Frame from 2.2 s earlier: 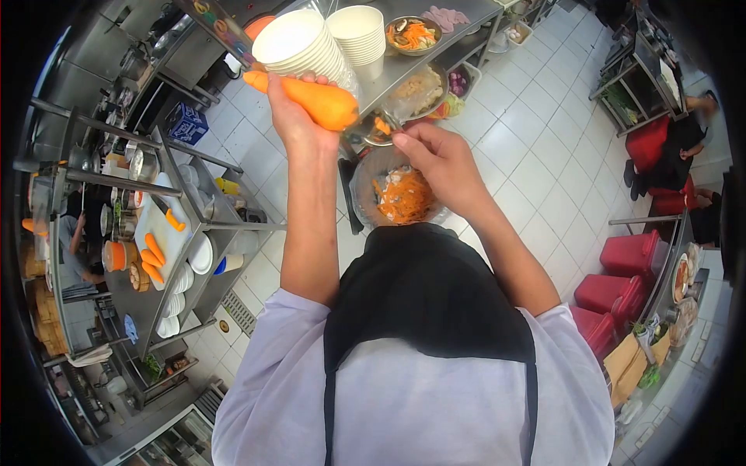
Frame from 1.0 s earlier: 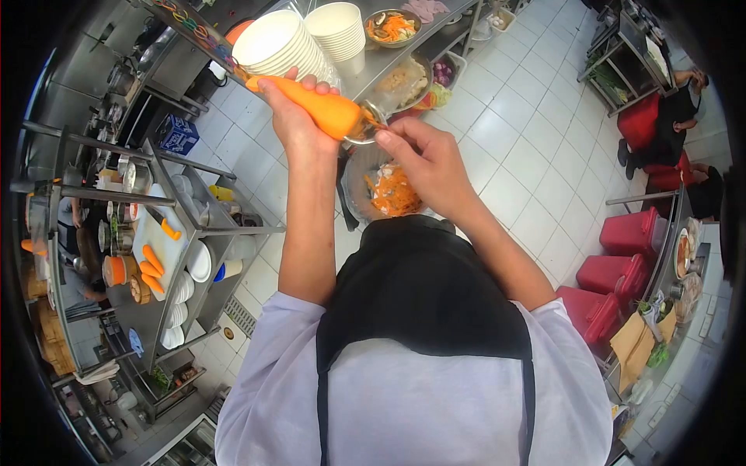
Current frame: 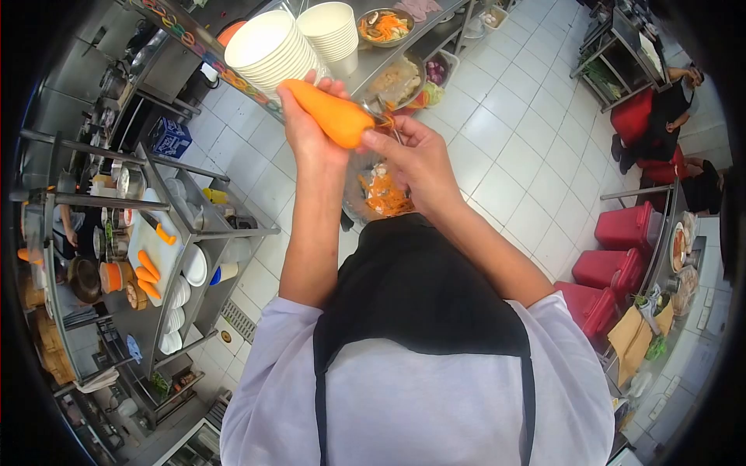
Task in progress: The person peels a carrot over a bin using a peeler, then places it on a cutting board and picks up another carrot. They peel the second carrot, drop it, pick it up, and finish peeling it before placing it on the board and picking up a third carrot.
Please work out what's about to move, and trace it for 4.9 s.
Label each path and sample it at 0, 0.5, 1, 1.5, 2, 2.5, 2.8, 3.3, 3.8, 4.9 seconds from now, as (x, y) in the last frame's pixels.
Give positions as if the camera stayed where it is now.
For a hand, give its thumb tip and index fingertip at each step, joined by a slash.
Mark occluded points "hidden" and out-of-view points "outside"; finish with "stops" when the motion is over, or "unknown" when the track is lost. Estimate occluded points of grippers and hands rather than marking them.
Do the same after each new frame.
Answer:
thick peeled carrot: (330, 113) (308, 111) (306, 100) (321, 111) (297, 113) (294, 116) (293, 116) (295, 104) (305, 108) (326, 93)
metal peeler on a chain: (386, 125) (359, 125) (383, 134) (362, 126) (385, 134) (352, 152) (356, 129) (362, 142) (338, 119) (391, 145)
left hand: (277, 86)/(312, 76) (272, 85)/(298, 82) (261, 80)/(292, 72) (268, 87)/(303, 78) (249, 97)/(276, 89) (242, 99)/(265, 102) (247, 96)/(265, 102) (250, 86)/(267, 99) (265, 82)/(282, 94) (284, 70)/(301, 81)
right hand: (368, 134)/(369, 133) (370, 146)/(381, 145) (393, 141)/(392, 160) (375, 141)/(379, 144) (398, 140)/(399, 163) (367, 159)/(382, 168) (371, 138)/(377, 156) (374, 149)/(382, 166) (347, 136)/(354, 147) (401, 153)/(403, 170)

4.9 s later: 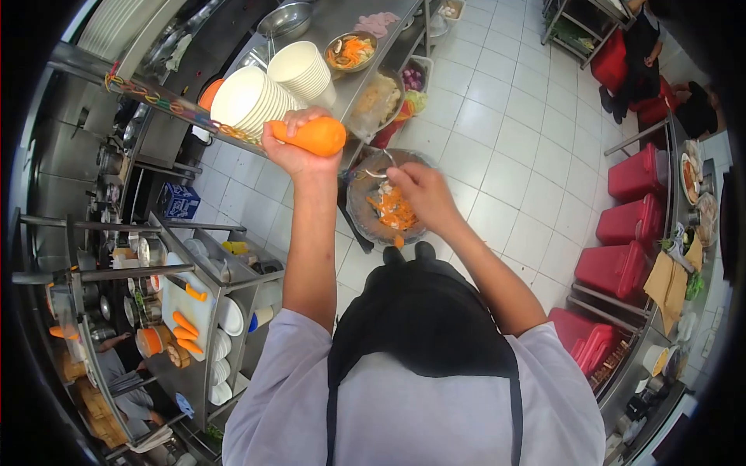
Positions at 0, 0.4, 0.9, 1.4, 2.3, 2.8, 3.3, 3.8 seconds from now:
thick peeled carrot: (310, 135) (331, 138) (332, 102) (285, 167) (323, 271) (320, 245) hidden hidden
metal peeler on a chain: (381, 167) (372, 147) (372, 115) (403, 181) hidden hidden hidden hidden
thin strip of carrot peel: hidden hidden hidden hidden (469, 245) (473, 244) (448, 250) (422, 256)
left hand: (267, 123)/(285, 130) (286, 118)/(308, 128) (285, 85)/(308, 101) (242, 145)/(267, 162) (319, 255)/(323, 253) (315, 233)/(316, 231) unknown
right hand: (391, 171)/(398, 186) (385, 156)/(389, 172) (388, 127)/(386, 147) (410, 179)/(406, 194) (435, 278)/(439, 276) (465, 246)/(466, 244) unknown

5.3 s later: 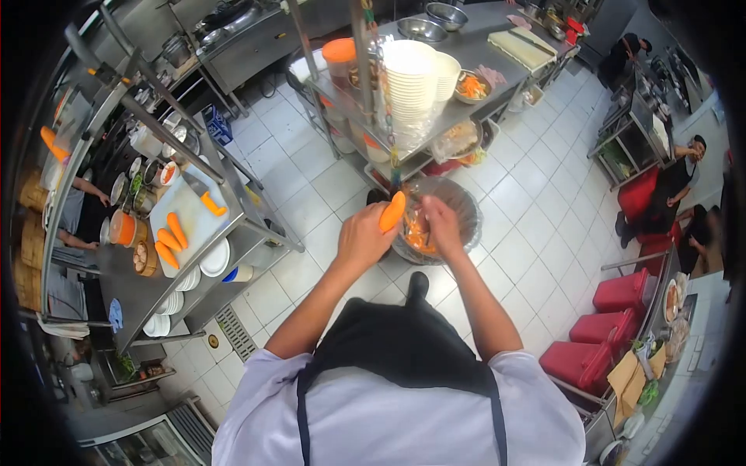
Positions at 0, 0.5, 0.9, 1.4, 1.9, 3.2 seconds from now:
thick peeled carrot: (392, 213) (441, 202) (379, 202) (204, 232) (179, 202) (187, 204)
metal peeler on a chain: hidden (459, 190) (459, 186) (439, 186) (412, 187) (415, 197)
long carrot: (177, 230) (177, 230) (177, 230) (177, 230) (177, 230) (212, 248)
left hand: (400, 219)/(390, 207) (435, 207)/(434, 197) (393, 209)/(381, 197) (213, 233)/(209, 236) (183, 205)/(176, 207) (206, 231)/(201, 222)
right hand: (427, 199)/(417, 212) (473, 182)/(481, 194) (465, 189)/(469, 196) (436, 192)/(443, 202) (410, 192)/(416, 206) (409, 206)/(415, 206)

